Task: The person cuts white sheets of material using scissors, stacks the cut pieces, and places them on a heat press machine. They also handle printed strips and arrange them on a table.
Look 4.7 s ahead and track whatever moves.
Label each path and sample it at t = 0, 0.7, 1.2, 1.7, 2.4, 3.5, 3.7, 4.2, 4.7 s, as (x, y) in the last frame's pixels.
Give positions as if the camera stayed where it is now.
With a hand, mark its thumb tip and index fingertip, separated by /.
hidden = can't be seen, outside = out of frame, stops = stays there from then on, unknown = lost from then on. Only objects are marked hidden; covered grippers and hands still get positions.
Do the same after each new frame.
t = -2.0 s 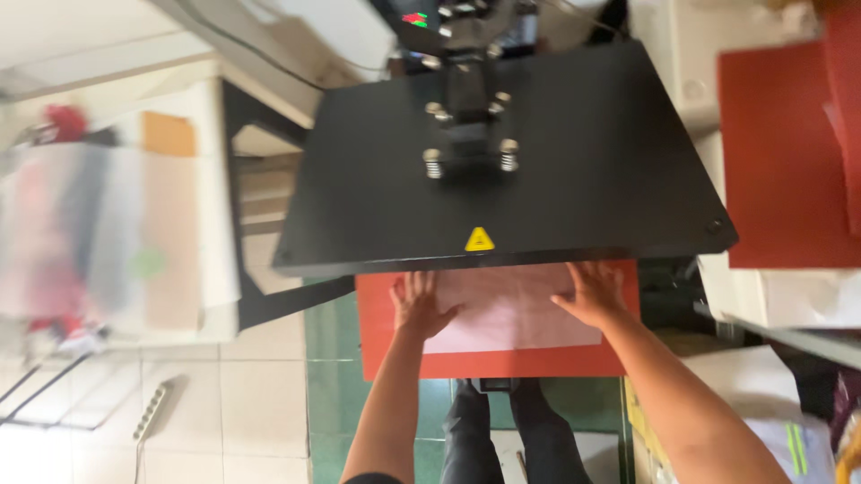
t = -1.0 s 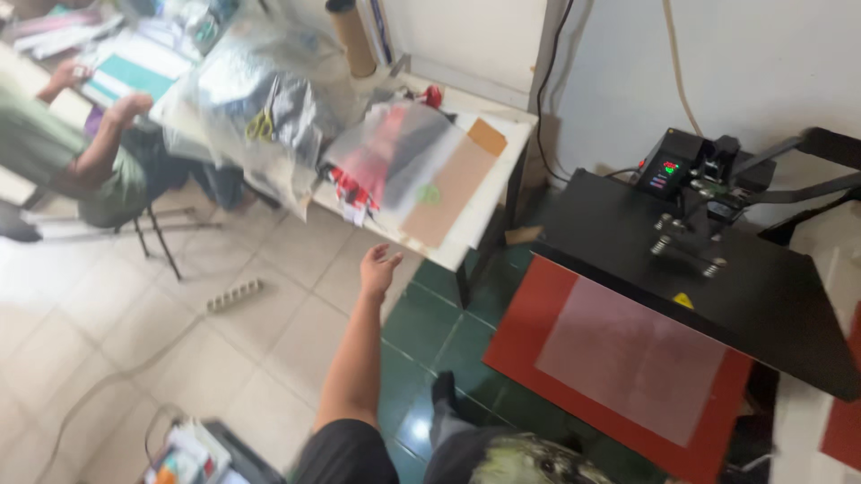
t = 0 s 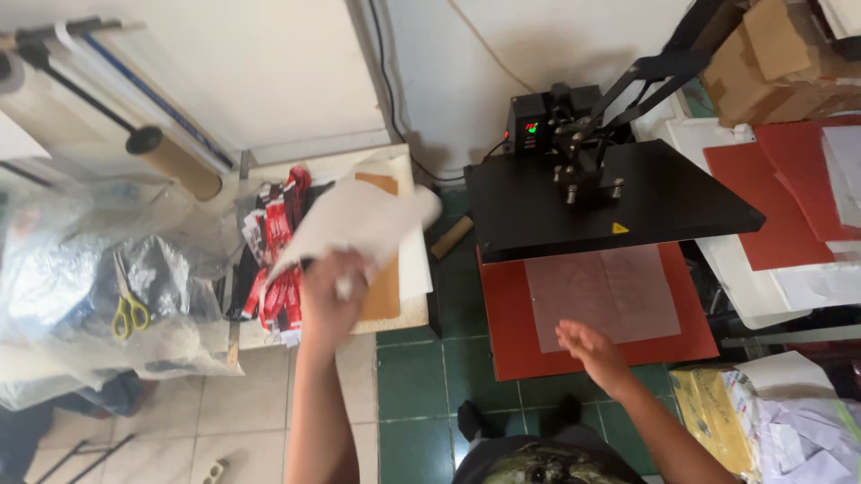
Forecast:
translucent white sheet: (357, 226) (737, 368) outside outside (803, 202) hidden hidden hidden hidden
left hand: (357, 279)/(362, 270) (705, 368)/(693, 342) (853, 195)/(857, 143) outside (791, 369)/(770, 355) outside (445, 470)/(416, 456) (330, 360)/(296, 348) (321, 285)/(280, 283)
right hand: (566, 335)/(561, 321) (837, 363)/(823, 355) outside outside (840, 245)/(842, 251) (529, 335)/(529, 332) (500, 321)/(500, 321) (400, 295)/(400, 289) (414, 307)/(419, 300)

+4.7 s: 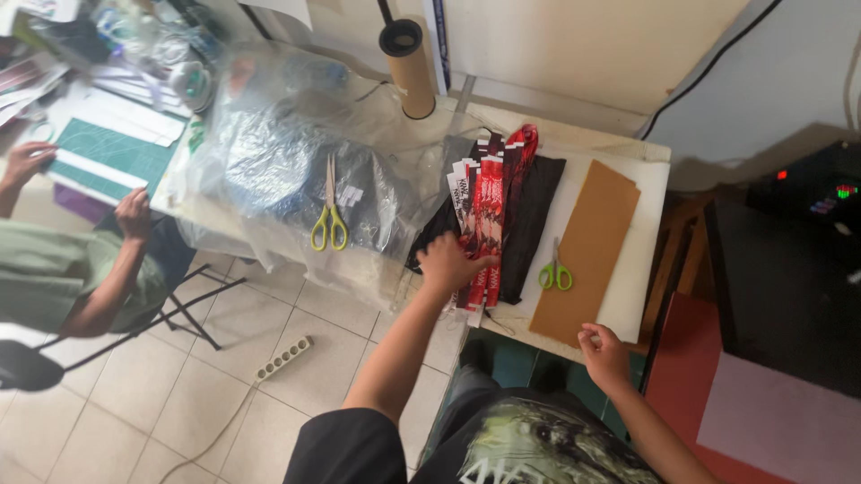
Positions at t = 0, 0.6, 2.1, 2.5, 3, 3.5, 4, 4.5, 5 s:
bunch of bright red printed strips: (490, 222) (481, 234) (603, 237) (607, 245) (588, 255) stops
bunch of dark maroon printed strips: hidden hidden (508, 216) (508, 216) (508, 216) (508, 216) (494, 214) (491, 219) (492, 238)
left hand: (493, 266)/(449, 241) (484, 259)/(459, 244) (576, 289)/(573, 272) (576, 312)/(578, 312) (510, 268)/(493, 267) (493, 231)/(484, 228) (477, 258)/(460, 249) (477, 257)/(481, 258) (503, 293)/(499, 296)
right hand: (576, 330)/(581, 322) (556, 331)/(564, 321) (587, 228)/(571, 228) (604, 202)/(601, 192) (582, 234)/(607, 203) (535, 265)/(540, 249) (488, 287)/(497, 275) (489, 283)/(484, 282) (505, 271)/(494, 282)

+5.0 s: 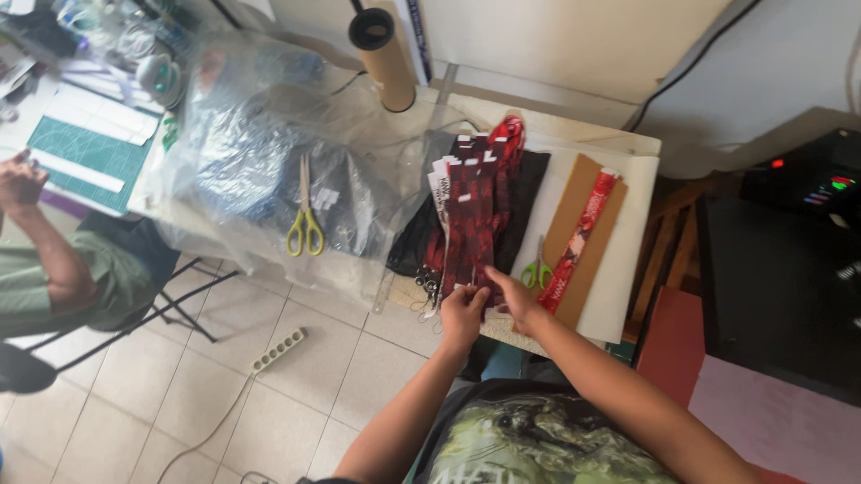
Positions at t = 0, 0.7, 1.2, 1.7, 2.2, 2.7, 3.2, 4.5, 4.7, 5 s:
bunch of dark maroon printed strips: (467, 242) (555, 258) (631, 274) (604, 253) stops
bunch of dark maroon printed strips: hidden (466, 222) (466, 222) (466, 222) (463, 216) (466, 219) (470, 221) (472, 237) (478, 245) (486, 247)
left hand: (486, 290)/(483, 292) (529, 324)/(534, 321) (587, 322)/(583, 333) (575, 321)/(559, 318) (463, 258)/(440, 251) (460, 261)/(443, 250) (448, 249)/(444, 249) (463, 245)/(472, 244) (488, 271)/(493, 271) (507, 280)/(494, 260)
right hand: (488, 268)/(477, 278) (575, 205)/(559, 203) (639, 223)/(629, 222) (608, 220)/(623, 199) (528, 243)/(546, 213) (460, 275)/(474, 256) (482, 260)/(484, 255) (487, 269)/(484, 274) (483, 300)/(481, 298) (521, 251)/(499, 267)

